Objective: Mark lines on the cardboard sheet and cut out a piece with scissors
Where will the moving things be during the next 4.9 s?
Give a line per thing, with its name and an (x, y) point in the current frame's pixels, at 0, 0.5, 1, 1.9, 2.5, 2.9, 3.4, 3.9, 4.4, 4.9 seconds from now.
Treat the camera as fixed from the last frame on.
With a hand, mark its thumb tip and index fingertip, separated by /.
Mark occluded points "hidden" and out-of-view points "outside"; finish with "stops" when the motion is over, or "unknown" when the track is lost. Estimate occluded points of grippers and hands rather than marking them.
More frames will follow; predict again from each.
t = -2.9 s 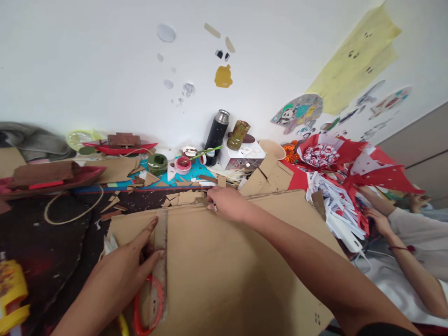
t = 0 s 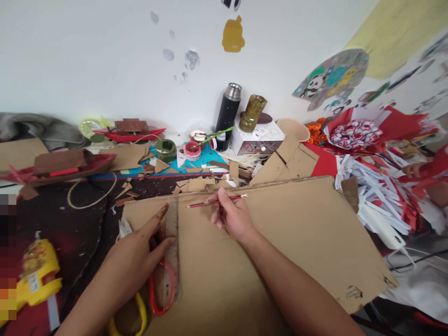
red pencil: (217, 202) (217, 201) (217, 200) (213, 204) (212, 204) (212, 204) (210, 205) (206, 206) (203, 208) (209, 211)
left hand: (170, 233)/(163, 205) (170, 234)/(163, 204) (166, 238)/(165, 210) stops
right hand: (218, 186)/(206, 205) (218, 186)/(204, 204) (217, 187)/(205, 205) (210, 192)/(200, 210) (209, 192)/(199, 210) (209, 193)/(199, 210) (204, 195)/(193, 205) (198, 200)/(189, 209) (195, 205)/(187, 209) (201, 200)/(194, 218)

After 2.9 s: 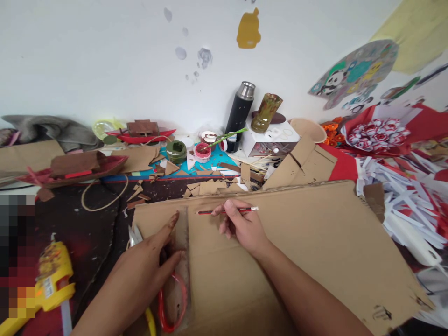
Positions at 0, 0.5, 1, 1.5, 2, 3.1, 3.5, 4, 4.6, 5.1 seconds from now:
red pencil: (227, 211) (224, 212) (220, 213) (217, 215) (223, 219) (220, 230) (219, 232) stops
right hand: (224, 200)/(212, 217) (218, 202)/(205, 210) (213, 207)/(202, 215) (209, 212)/(199, 215) (216, 208)/(207, 224) (209, 221)/(205, 242) (206, 224)/(204, 245) (202, 226)/(202, 245) stops

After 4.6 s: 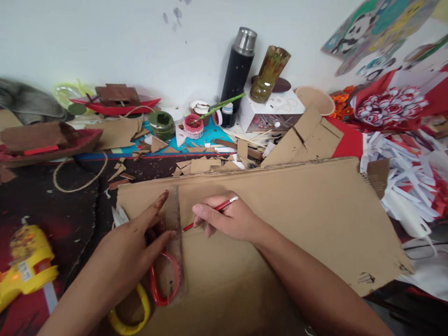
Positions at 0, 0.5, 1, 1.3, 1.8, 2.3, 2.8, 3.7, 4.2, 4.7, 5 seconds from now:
right hand: (190, 206)/(195, 228) (191, 207)/(194, 228) (201, 195)/(200, 216) (194, 201)/(194, 218) (194, 202)/(194, 219) (195, 199)/(195, 218) (194, 204)/(196, 225) (191, 207)/(195, 228) stops

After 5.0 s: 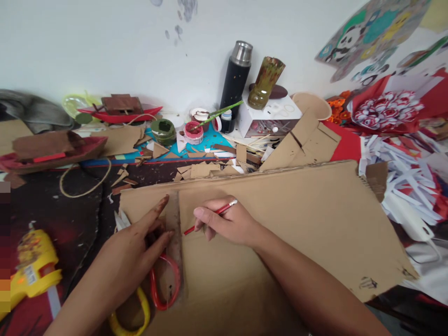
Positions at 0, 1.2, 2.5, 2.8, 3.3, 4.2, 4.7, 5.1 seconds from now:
red pencil: (210, 217) (210, 218) (210, 217) (210, 218) (210, 217) (221, 202) (254, 176) (255, 179)
right hand: (191, 211)/(196, 231) (192, 210)/(195, 231) (192, 209)/(196, 231) (192, 209)/(195, 231) (192, 209)/(196, 231) (214, 185)/(207, 206) (254, 157)/(246, 175) (256, 160)/(245, 179)

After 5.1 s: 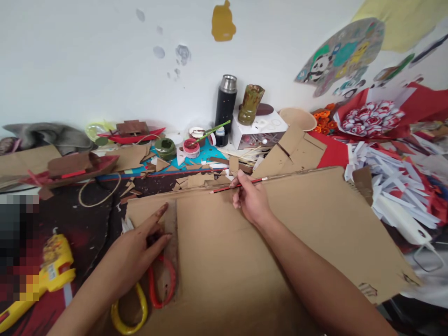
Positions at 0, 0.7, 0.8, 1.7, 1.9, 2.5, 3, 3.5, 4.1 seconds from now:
red pencil: (239, 186) (241, 187) (241, 187) (244, 191) (242, 192) (243, 193) (245, 192) (244, 193) (237, 205)
clear plastic ruler: (171, 246) (197, 244) (201, 242) (205, 240) stops
left hand: (168, 230)/(165, 204) (197, 221)/(192, 197) (201, 221)/(196, 199) (201, 223)/(194, 198) (200, 223)/(194, 198) (201, 224)/(194, 199) stops
right hand: (237, 169)/(232, 186) (240, 169)/(233, 187) (241, 170)/(232, 187) (240, 175)/(231, 194) (238, 176)/(229, 194) (239, 177)/(231, 195) (241, 177)/(232, 195) (238, 178)/(233, 196) (224, 192)/(227, 215)

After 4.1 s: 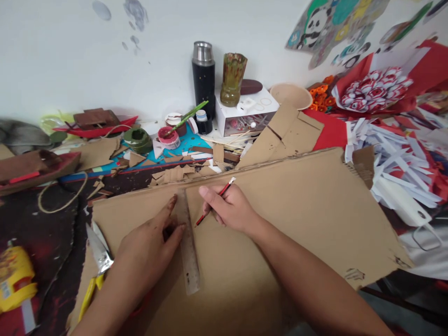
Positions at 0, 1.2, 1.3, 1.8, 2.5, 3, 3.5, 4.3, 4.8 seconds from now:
clear plastic ruler: (187, 239) (187, 239) (187, 239) (187, 239) (187, 238) (188, 238) (187, 238) (187, 239) (159, 252)
left hand: (179, 223)/(174, 199) (179, 223)/(175, 198) (179, 224)/(174, 198) (179, 223)/(174, 198) (179, 223)/(172, 198) (180, 223)/(172, 197) (180, 223)/(171, 198) (179, 223)/(174, 198) (152, 226)/(150, 197)
right hand: (198, 188)/(205, 213) (190, 194)/(200, 219) (190, 194)/(200, 219) (190, 193)/(201, 220) (191, 192)/(201, 219) (191, 194)/(199, 218) (191, 193)/(200, 218) (199, 182)/(205, 207) (209, 171)/(211, 199)

